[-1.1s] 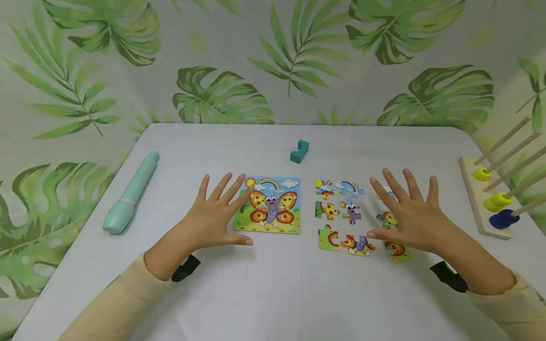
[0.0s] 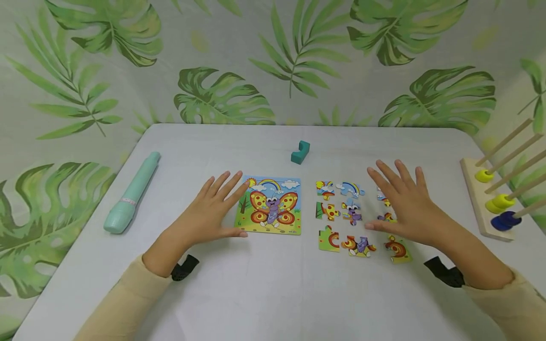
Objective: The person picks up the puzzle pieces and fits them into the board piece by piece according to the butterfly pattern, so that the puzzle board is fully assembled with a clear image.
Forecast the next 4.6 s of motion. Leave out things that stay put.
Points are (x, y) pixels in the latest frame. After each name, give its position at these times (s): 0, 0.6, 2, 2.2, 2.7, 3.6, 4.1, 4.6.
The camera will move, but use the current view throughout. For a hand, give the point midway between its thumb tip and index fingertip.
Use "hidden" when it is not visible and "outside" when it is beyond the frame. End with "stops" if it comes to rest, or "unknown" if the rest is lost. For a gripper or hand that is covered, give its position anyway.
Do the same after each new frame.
sun corner puzzle piece: (325, 189) (325, 189) (326, 188) (327, 186) (300, 173) (252, 186) stops
right hand: (369, 197) (336, 175) (325, 188) (326, 187) (300, 175) (260, 189) stops

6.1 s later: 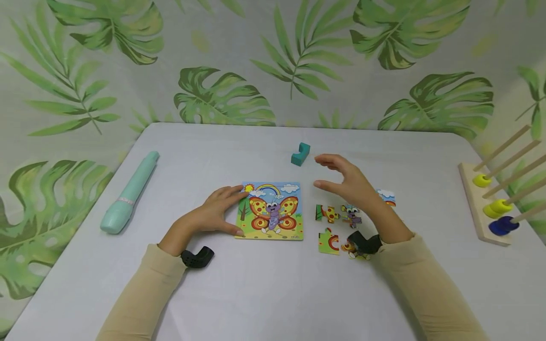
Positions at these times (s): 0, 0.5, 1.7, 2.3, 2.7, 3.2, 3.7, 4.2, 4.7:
rainbow puzzle piece: (352, 192) (352, 192) (349, 191) (348, 180) (308, 173) (267, 188) stops
right hand: (318, 171) (350, 176) (355, 192) (351, 181) (315, 175) (277, 187) (277, 191) stops

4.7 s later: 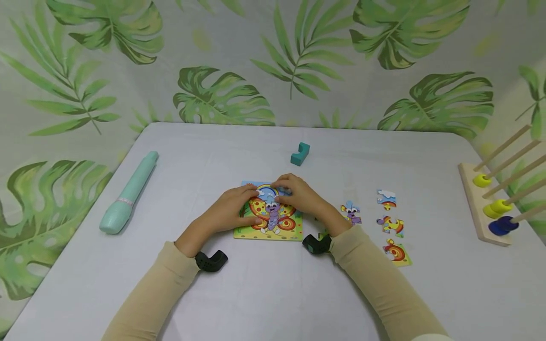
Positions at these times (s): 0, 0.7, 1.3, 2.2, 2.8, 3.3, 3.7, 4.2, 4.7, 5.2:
cloud corner puzzle piece: (387, 199) (387, 199) (387, 199) (387, 198) (391, 188) (346, 182) (293, 183) (290, 194) stops
right hand: (276, 192) (290, 176) (370, 185) (387, 197) (386, 189) (344, 184) (292, 185) (288, 194) stops

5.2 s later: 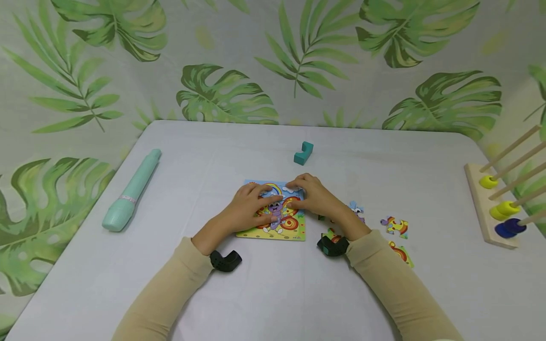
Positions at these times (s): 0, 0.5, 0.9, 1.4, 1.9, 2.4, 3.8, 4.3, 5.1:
tree and wing puzzle piece: (322, 218) (322, 218) (322, 218) (322, 218) (322, 218) (322, 218) (332, 212) (303, 200) (256, 207)
left hand: (283, 207) (284, 207) (282, 206) (260, 202) unknown
right hand: (289, 195) (290, 194) (291, 195) (290, 194) (294, 189) (324, 191) (330, 212) (303, 200) (259, 207)

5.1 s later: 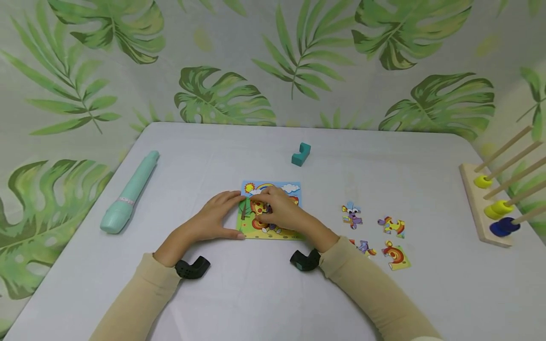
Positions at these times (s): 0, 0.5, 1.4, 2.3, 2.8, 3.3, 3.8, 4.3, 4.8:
butterfly face puzzle piece: (352, 215) (352, 215) (352, 215) (352, 215) (352, 215) (352, 213) (351, 210) (311, 203) (275, 208)
right hand: (257, 208) (256, 207) (260, 202) (330, 200) (349, 210) (351, 214) (349, 209) (311, 205) (275, 204)

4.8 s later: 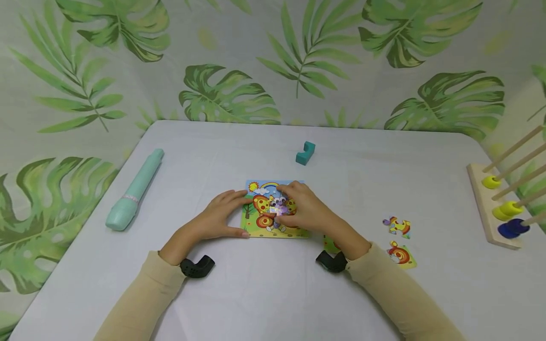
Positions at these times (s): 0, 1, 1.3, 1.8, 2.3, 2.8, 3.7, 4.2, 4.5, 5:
left hand: (255, 216) (266, 221) stops
right hand: (279, 203) (274, 206) (275, 205) (275, 203) (276, 205) (276, 204) (299, 189) (376, 204) (388, 212) (391, 222)

